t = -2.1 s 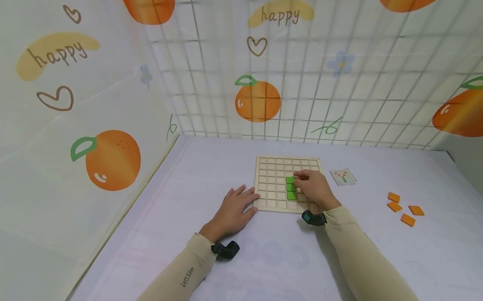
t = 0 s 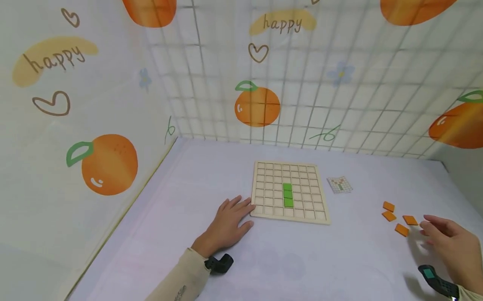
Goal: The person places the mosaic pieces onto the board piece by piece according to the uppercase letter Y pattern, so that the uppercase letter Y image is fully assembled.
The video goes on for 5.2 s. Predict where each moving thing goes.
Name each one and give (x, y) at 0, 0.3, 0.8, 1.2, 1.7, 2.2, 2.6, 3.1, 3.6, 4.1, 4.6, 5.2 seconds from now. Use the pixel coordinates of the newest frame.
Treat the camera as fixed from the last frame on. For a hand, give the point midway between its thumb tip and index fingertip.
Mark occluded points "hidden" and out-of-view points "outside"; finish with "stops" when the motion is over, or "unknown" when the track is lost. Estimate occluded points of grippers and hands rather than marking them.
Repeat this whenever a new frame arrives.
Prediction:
orange square mosaic tile: (402, 230) (402, 230) (402, 230) (402, 230) (400, 229) (400, 228) (398, 225) (387, 215) (369, 215) (362, 215) (347, 210) (312, 188)
right hand: (425, 218) (419, 224) (409, 226) (405, 227) (401, 231) (402, 229) (398, 223) (386, 212) (367, 212) (359, 209) (345, 208) (312, 185)

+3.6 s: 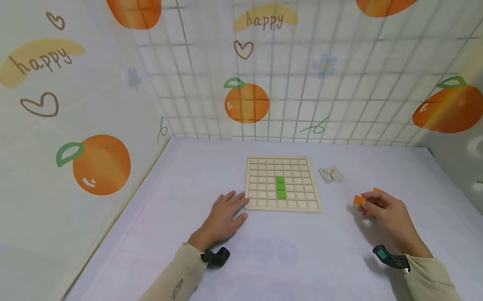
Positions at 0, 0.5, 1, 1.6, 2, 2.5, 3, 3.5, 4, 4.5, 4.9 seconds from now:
orange square mosaic tile: (360, 201) (354, 201) (339, 198) (304, 179) (289, 170) (278, 169) (274, 169) stops
right hand: (359, 198) (352, 196) (337, 197) (305, 177) (288, 168) (278, 167) (273, 167) stops

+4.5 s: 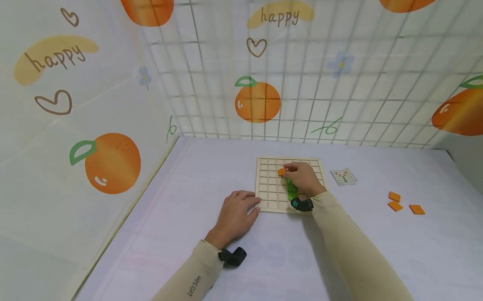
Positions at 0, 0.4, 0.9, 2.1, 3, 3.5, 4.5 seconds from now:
right hand: (281, 170) (282, 170) (281, 170) (298, 167) (382, 189) (425, 198) (418, 209)

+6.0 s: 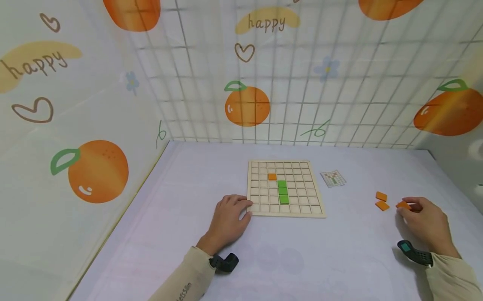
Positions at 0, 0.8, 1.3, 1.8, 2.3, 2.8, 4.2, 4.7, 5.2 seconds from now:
orange square mosaic tile: (403, 206) (378, 190) (352, 180) (334, 178) (321, 177) (312, 175) (299, 173) (297, 173) (293, 175)
right hand: (402, 206) (375, 185) (350, 176) (335, 174) (321, 174) (311, 172) (298, 172) (295, 171) (292, 172)

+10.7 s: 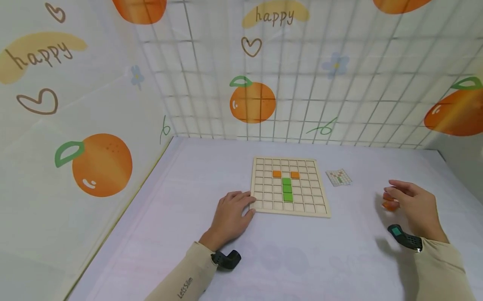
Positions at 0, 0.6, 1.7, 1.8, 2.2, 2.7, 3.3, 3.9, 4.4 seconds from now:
orange square mosaic tile: (390, 206) (390, 206) (386, 205) (386, 205) (386, 203) (387, 198) (386, 194) (382, 192) (379, 191)
right hand: (383, 184) (397, 192) (385, 203) (384, 204) (380, 201) (382, 196) (381, 190) (376, 188) (374, 188)

